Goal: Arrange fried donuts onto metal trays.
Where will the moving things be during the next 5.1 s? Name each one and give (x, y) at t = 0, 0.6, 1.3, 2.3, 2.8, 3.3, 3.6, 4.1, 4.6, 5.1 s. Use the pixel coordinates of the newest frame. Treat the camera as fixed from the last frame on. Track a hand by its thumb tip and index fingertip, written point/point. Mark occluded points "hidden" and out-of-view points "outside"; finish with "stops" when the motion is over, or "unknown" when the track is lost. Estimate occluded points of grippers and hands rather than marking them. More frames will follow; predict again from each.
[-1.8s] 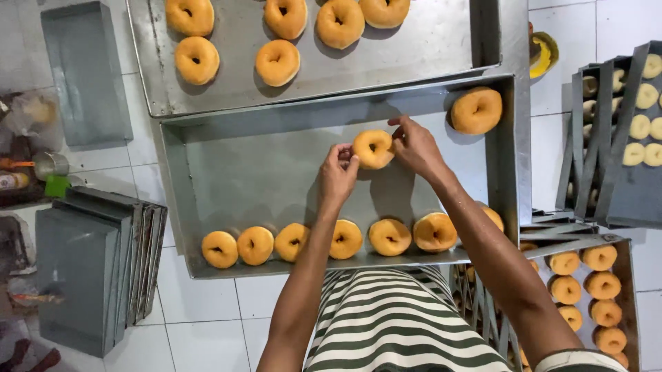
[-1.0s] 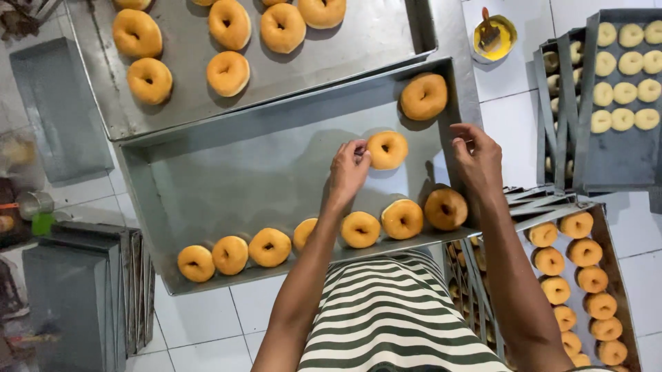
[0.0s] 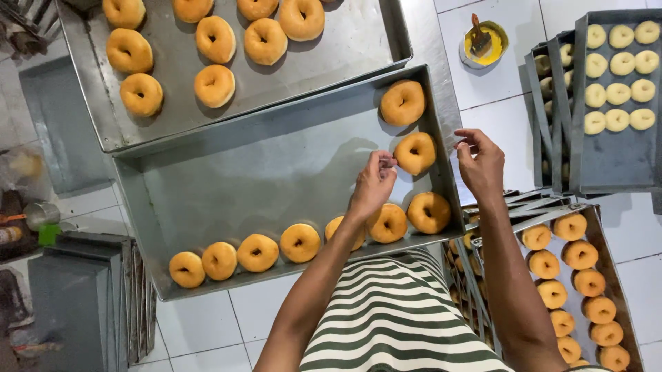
golden fried donut: (215, 86) (215, 86) (215, 86) (232, 79) (246, 82) (240, 76) (234, 86) (310, 145) (322, 155) (323, 154)
left hand: (391, 172)/(390, 158) (332, 169)/(332, 170) (249, 156)/(250, 157) (213, 87)/(216, 91) (224, 91)/(225, 93) (215, 83)/(217, 79) (208, 98)/(207, 92) (286, 156)/(284, 150) (282, 162)/(283, 167) (297, 163)/(270, 147)
right hand: (465, 146)/(455, 134) (420, 134)/(419, 125) (291, 128)/(286, 122) (253, 84)/(252, 77) (268, 74)/(264, 65) (262, 76)/(258, 67) (263, 86)/(251, 70) (334, 142)/(327, 126) (355, 157)/(356, 154) (343, 175)/(351, 155)

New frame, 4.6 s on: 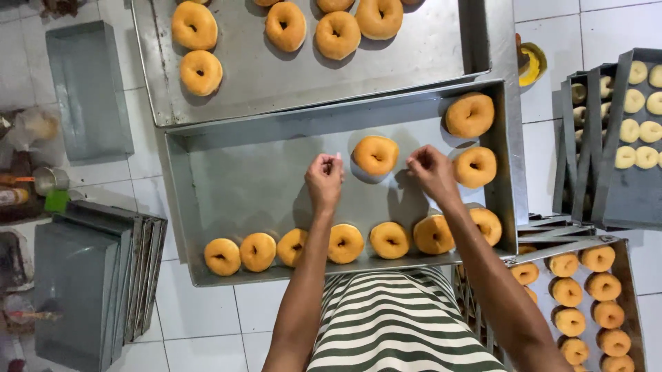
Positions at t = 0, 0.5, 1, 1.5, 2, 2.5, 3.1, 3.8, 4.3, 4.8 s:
golden fried donut: (375, 155) (379, 154) (396, 137) (398, 126) (404, 122) (412, 112) stops
golden fried donut: (337, 35) (337, 35) (337, 35) (337, 35) (337, 35) (337, 35) (337, 35) (326, 34) (328, 39) (328, 68)
left hand: (338, 158)/(338, 163) (351, 160)/(325, 142) (372, 147)/(344, 128) (379, 147)/(373, 137) (385, 144)/(378, 134) (379, 155)/(379, 147) (353, 157)/(353, 155) (315, 165)/(317, 165) (303, 150)/(299, 141) (299, 84)/(294, 83)
right hand: (410, 161)/(410, 159) (394, 178)/(402, 159) (407, 162)/(417, 144) (401, 161)/(407, 147) (403, 157)/(410, 142) (406, 162)/(409, 145) (384, 152)/(386, 153) (334, 63)/(325, 40) (329, 63)/(321, 38) (343, 64)/(353, 66)

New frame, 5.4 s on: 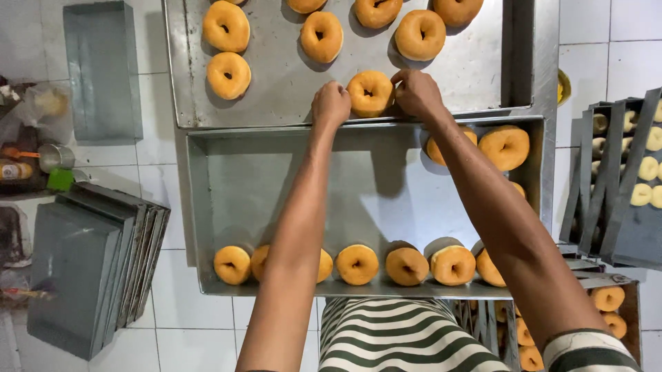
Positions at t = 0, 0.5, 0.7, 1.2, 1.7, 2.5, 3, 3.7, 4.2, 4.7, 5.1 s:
golden fried donut: (370, 93) (368, 93) (369, 93) (368, 90) (365, 115) (374, 182) (426, 207) (439, 212) (428, 225) (403, 270) (400, 268)
golden fried donut: (407, 266) (407, 266) (407, 266) (407, 266) (407, 266) (407, 266) (407, 266) (404, 259) (355, 211) (354, 208) (399, 204)
left hand: (342, 93)/(341, 93) (338, 91)/(336, 91) (340, 90)/(340, 89) (343, 85)/(343, 84) (340, 116)/(331, 102) (347, 184)/(346, 181) (402, 219)/(400, 215) (400, 265)/(394, 244) (353, 214)/(341, 193) (354, 213)/(332, 191) (393, 208)/(380, 194)
right hand: (403, 95)/(393, 88) (404, 89)/(397, 86) (400, 86)/(400, 82) (396, 88)/(393, 83) (402, 118)/(392, 100) (405, 183)/(398, 173) (453, 204)/(447, 198) (467, 207)/(458, 191) (443, 208)/(436, 204) (411, 247)/(408, 245) (454, 236)/(450, 218)

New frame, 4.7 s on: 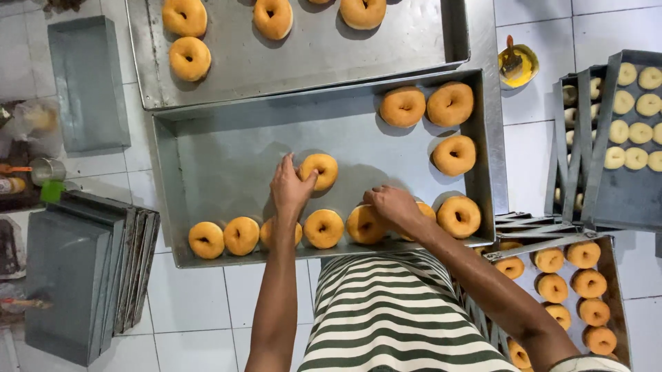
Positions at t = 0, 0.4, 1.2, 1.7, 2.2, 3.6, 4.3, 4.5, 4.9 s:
golden fried donut: (318, 172) (360, 166) (404, 164) (399, 166) (399, 166) (353, 140) stops
golden fried donut: (323, 228) (323, 228) (323, 228) (315, 229) (326, 195) (322, 181) (384, 179) (387, 175) (398, 159)
left hand: (316, 175)/(295, 156) (354, 168)/(341, 156) (318, 192)/(310, 182) (274, 225)/(265, 222) (279, 198)/(271, 189) (315, 185)/(304, 177) (359, 184)/(352, 179) (360, 180)/(354, 174) (364, 171)/(360, 163)
right hand: (371, 200)/(369, 201) (411, 188)/(406, 171) (418, 183)/(423, 166) (321, 220)/(318, 210) (331, 181)/(334, 178) (373, 152)/(378, 138) (389, 194)/(388, 168) (394, 184)/(391, 162) (401, 180)/(404, 145)

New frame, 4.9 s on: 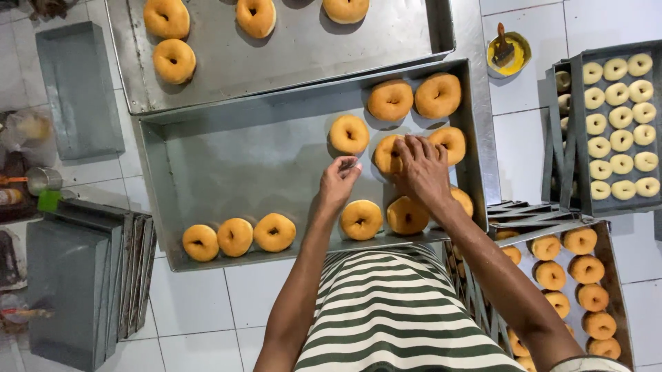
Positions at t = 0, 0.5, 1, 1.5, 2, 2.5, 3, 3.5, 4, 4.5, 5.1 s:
golden fried donut: (361, 220) (361, 220) (361, 220) (361, 220) (361, 220) (361, 220) (361, 220) (361, 220) (361, 220) (354, 218) (340, 222)
golden fried donut: (349, 134) (347, 108) stops
golden fried donut: (393, 155) (391, 152) (390, 155) (392, 157) (400, 156) (401, 156) (396, 153) (390, 152) (390, 155) (387, 154) (375, 155)
golden fried donut: (274, 231) (274, 231) (274, 231) (276, 232) (322, 177) (356, 170) (352, 168) (351, 164) (342, 164) stops
golden fried donut: (235, 237) (235, 237) (235, 237) (235, 237) (235, 237) (235, 237) (235, 237) (235, 237) (235, 237) (235, 237) (211, 226)
left hand: (359, 169)/(355, 160) (360, 146)/(355, 136) (327, 182)/(323, 170) (272, 234)/(269, 219) (317, 178)/(304, 171) (348, 171)/(336, 166) (350, 179)/(334, 162) (350, 179)/(331, 157) (347, 204)/(335, 198) (347, 209)/(338, 201) (226, 230)/(211, 227)
right hand: (397, 176)/(398, 141) (396, 175)/(400, 141) (389, 172)/(384, 144) (383, 177)/(383, 150) (406, 173)/(408, 149) (412, 173)/(416, 151) (390, 173)/(387, 140) (388, 166)/(384, 135) (381, 169)/(384, 138) (386, 171)/(385, 146) (375, 179)/(370, 156)

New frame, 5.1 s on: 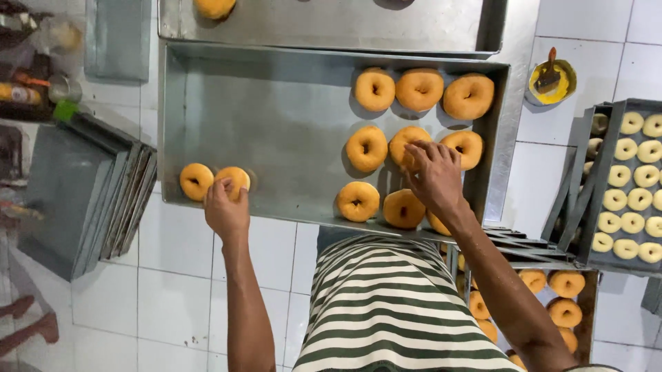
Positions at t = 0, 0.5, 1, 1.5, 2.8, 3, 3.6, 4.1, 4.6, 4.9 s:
golden fried donut: (232, 183) (240, 190) (289, 167) (308, 173) (326, 205) (332, 203) stops
golden fried donut: (197, 181) (197, 181) (197, 181) (197, 181) (197, 181) (197, 181) (214, 187) (286, 145) (332, 148) (331, 149)
left hand: (245, 190)/(232, 184) (255, 197)/(235, 181) (298, 175)/(287, 154) (293, 172)/(285, 152) (294, 180)/(297, 172) (234, 168)/(236, 159) (209, 184)/(204, 168) (278, 143)/(268, 137) (323, 149)/(313, 141) (303, 168)/(295, 167)
right hand: (405, 171)/(406, 146) (391, 173)/(394, 156) (380, 174)/(384, 156) (350, 177)/(345, 160) (345, 182)/(348, 185) (349, 191)/(353, 187) (358, 194)/(357, 184) (389, 190)/(382, 185) (394, 191)/(385, 184) (398, 191)/(389, 181)

